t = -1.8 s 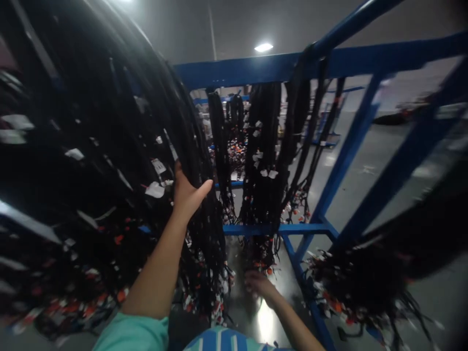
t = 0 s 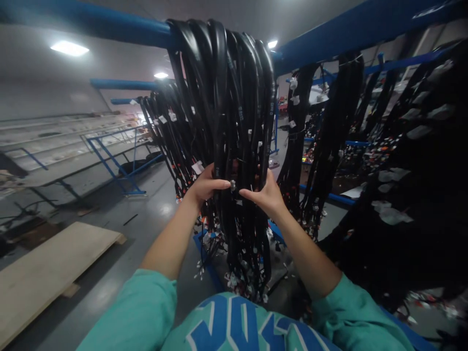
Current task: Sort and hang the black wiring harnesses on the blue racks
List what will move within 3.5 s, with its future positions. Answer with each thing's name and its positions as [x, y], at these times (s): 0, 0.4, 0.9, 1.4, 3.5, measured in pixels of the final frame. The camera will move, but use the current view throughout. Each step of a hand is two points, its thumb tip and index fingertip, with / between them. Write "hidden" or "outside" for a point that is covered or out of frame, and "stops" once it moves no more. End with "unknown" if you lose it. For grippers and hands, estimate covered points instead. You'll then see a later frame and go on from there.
left hand: [230, 185]/[236, 165] [232, 185]/[238, 166] [229, 185]/[236, 169] [240, 182]/[238, 172] unknown
right hand: [240, 191]/[256, 167] [252, 188]/[255, 173] [254, 187]/[257, 174] [253, 187]/[257, 173] outside

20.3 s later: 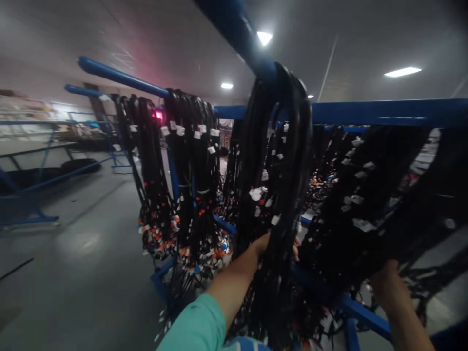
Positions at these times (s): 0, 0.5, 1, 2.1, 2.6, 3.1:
thick bundle of black wiring harnesses: hidden hidden [269, 223] [283, 210] [281, 207] [282, 205]

